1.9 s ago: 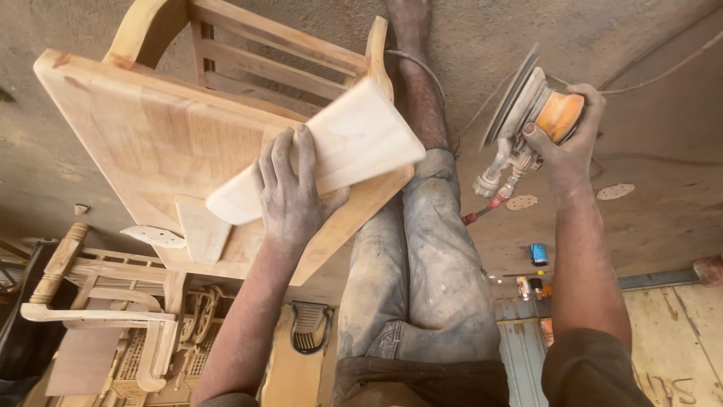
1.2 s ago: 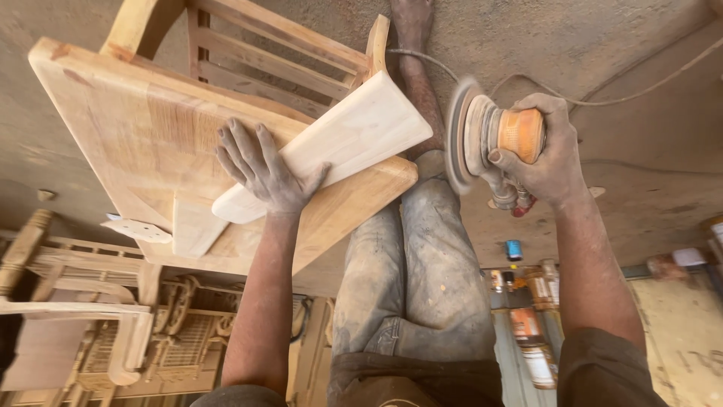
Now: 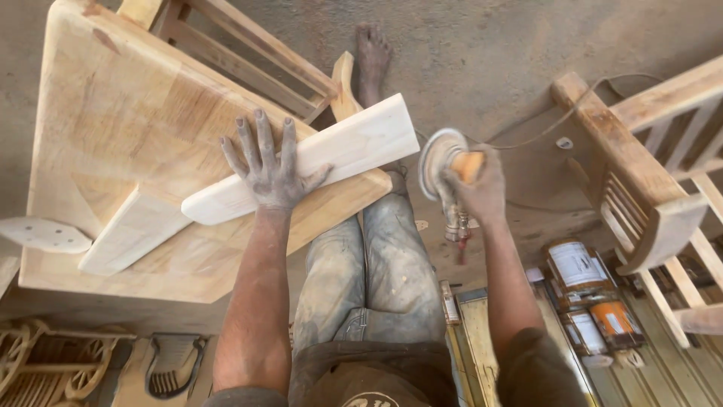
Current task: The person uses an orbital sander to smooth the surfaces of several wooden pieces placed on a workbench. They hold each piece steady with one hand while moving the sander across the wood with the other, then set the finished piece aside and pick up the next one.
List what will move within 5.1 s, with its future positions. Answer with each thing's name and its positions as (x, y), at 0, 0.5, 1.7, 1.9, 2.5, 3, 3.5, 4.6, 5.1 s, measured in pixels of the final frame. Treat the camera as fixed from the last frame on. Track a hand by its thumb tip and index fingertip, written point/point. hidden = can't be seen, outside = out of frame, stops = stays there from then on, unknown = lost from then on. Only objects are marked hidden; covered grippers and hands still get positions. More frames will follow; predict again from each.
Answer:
orange orbital sander: (452, 167) (423, 124) (373, 104) (467, 70) (446, 101) (417, 67) (437, 54) (380, 85) (490, 195)
pale tapered wooden plank: (305, 161) (298, 164) (277, 176) (294, 166) (292, 170) (292, 170) (298, 168) stops
left hand: (332, 158)/(290, 120) (325, 157)/(282, 118) (304, 147)/(281, 117) (307, 145)/(287, 116) (306, 148)/(287, 112) (312, 146)/(292, 112) (322, 142)/(297, 103) (322, 137)/(299, 101) (312, 141)/(290, 109)
right hand: (448, 171)/(477, 146) (412, 136)/(454, 96) (381, 139)/(371, 72) (467, 97)/(479, 18) (433, 134)/(447, 85) (410, 79)/(425, 36) (440, 61)/(468, 24) (386, 91)/(391, 24) (484, 213)/(514, 175)

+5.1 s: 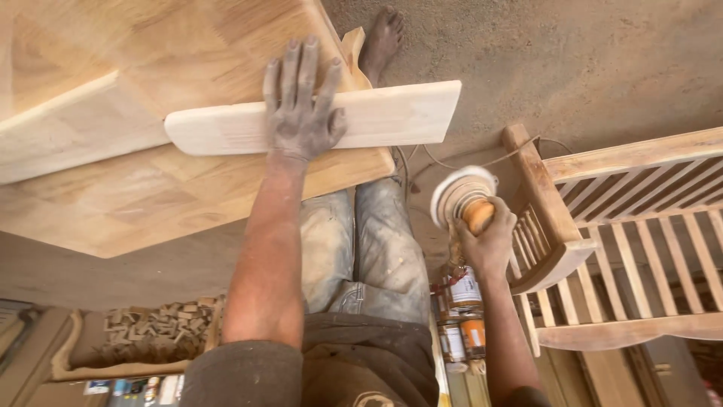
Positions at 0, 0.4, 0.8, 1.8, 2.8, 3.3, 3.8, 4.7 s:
orange orbital sander: (468, 203) (467, 126) (457, 141) (430, 101) (412, 159) (430, 156) (439, 150) (439, 138)
left hand: (335, 102)/(333, 60) (326, 106)/(320, 61) (336, 109)/(320, 63) (324, 112)/(308, 63) (304, 106)/(277, 49) (322, 105)/(300, 58) (323, 107)/(306, 63) (332, 114)/(317, 71)
right hand: (457, 218)/(493, 192) (481, 133)/(493, 99) (456, 136)/(468, 109) (448, 112)/(445, 110) (414, 171)/(427, 140) (407, 172)/(454, 156) (443, 152)/(454, 131) (417, 162)/(469, 148)

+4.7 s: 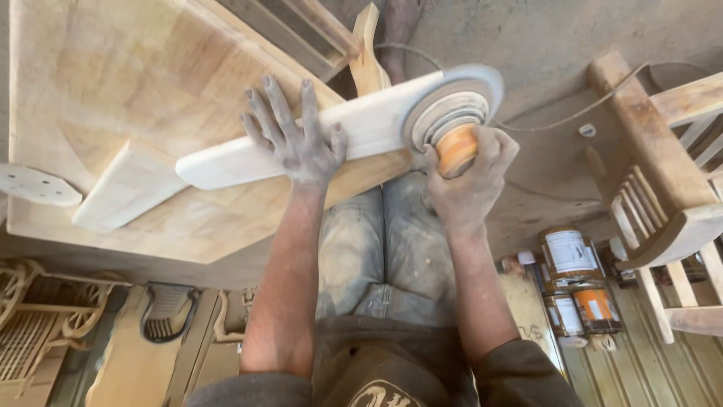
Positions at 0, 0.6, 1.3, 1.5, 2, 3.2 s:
orange orbital sander: (452, 122) (436, 100) (451, 131) (483, 109) (421, 157) (492, 152)
pale tapered wooden plank: (316, 136) (309, 139) (316, 136) (319, 137) (309, 134) (332, 109)
left hand: (331, 121)/(305, 83) (342, 113)/(315, 75) (339, 116)/(312, 76) (332, 122)/(305, 82) (323, 125)/(293, 86) (333, 181)/(314, 136)
right hand: (433, 153)/(487, 129) (429, 134)/(463, 100) (437, 158)/(482, 132) (477, 115)/(501, 80) (407, 183)/(436, 174) (484, 160)/(520, 148)

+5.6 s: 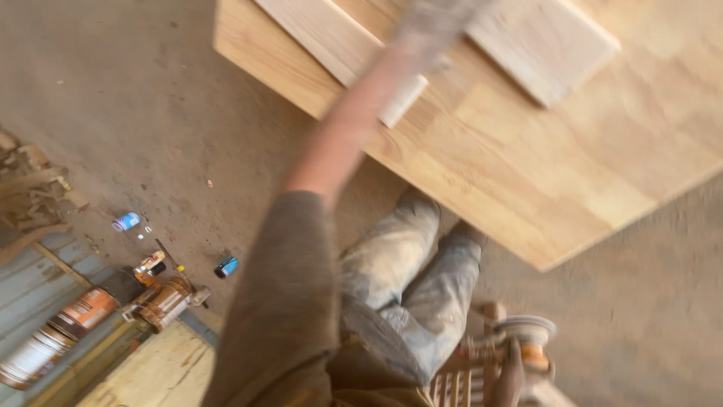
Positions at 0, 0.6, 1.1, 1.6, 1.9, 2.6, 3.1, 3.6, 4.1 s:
orange orbital sander: (525, 345) (514, 333) (500, 321) (495, 317) (504, 321) (529, 325) (596, 319) (590, 191) outside
pale tapered wooden plank: hidden (547, 132) (579, 163) (542, 130) (521, 119) (587, 154) (607, 136) (598, 159) (595, 157)
right hand: (515, 342)/(544, 355) (502, 333)/(532, 346) (487, 322)/(514, 337) (485, 318)/(511, 333) (492, 320)/(518, 335) (516, 319)/(551, 337) (579, 318)/(631, 331) (558, 204)/(611, 190) outside

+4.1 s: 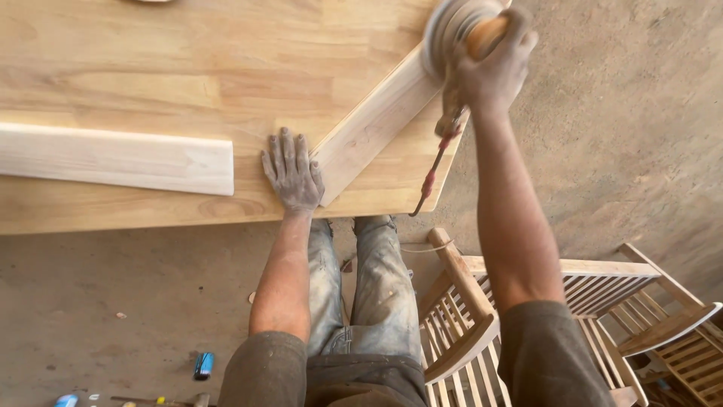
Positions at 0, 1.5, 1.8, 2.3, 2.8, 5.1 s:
orange orbital sander: (470, 36) (417, 52) (390, 111) (415, 113) (419, 85) hidden
pale tapered wooden plank: (386, 115) (380, 111) (383, 111) (384, 113) (386, 116) (369, 123)
left hand: (312, 160)/(301, 134) (308, 162)/(298, 137) (307, 162)/(296, 137) (309, 165)/(299, 141) (310, 170)/(298, 147) (312, 198)/(294, 155)
right hand: (458, 51)/(499, 16) (406, 80)/(430, 37) (390, 136)/(407, 95) (407, 124)/(439, 93) (413, 104)/(450, 76) unknown

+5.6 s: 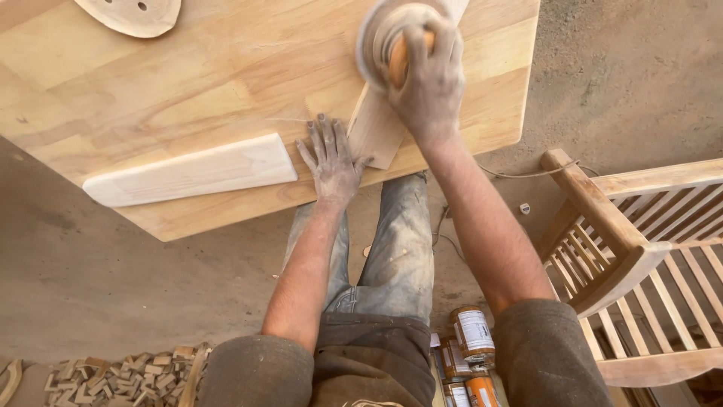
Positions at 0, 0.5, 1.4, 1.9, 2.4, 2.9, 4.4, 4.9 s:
orange orbital sander: (402, 47) (392, 137) (403, 84) (400, 99) (426, 74) (421, 53) (418, 112) (439, 34)
pale tapered wooden plank: (404, 66) (410, 56) (410, 56) (410, 56) (410, 56) (416, 69) (424, 47) (416, 63)
left hand: (370, 159)/(334, 120) (407, 197)/(393, 152) (439, 109)/(446, 93) (435, 117)/(437, 100) (404, 131)/(397, 107) (381, 209)/(386, 168) (375, 205)/(387, 163) (371, 212)/(383, 167)
right hand: (384, 64)/(409, 31) (389, 163)/(398, 137) (400, 122)/(419, 97) (403, 130)/(417, 99) (412, 101)/(447, 62) (416, 71)/(449, 32) (416, 112)/(446, 72) (431, 59)/(462, 18)

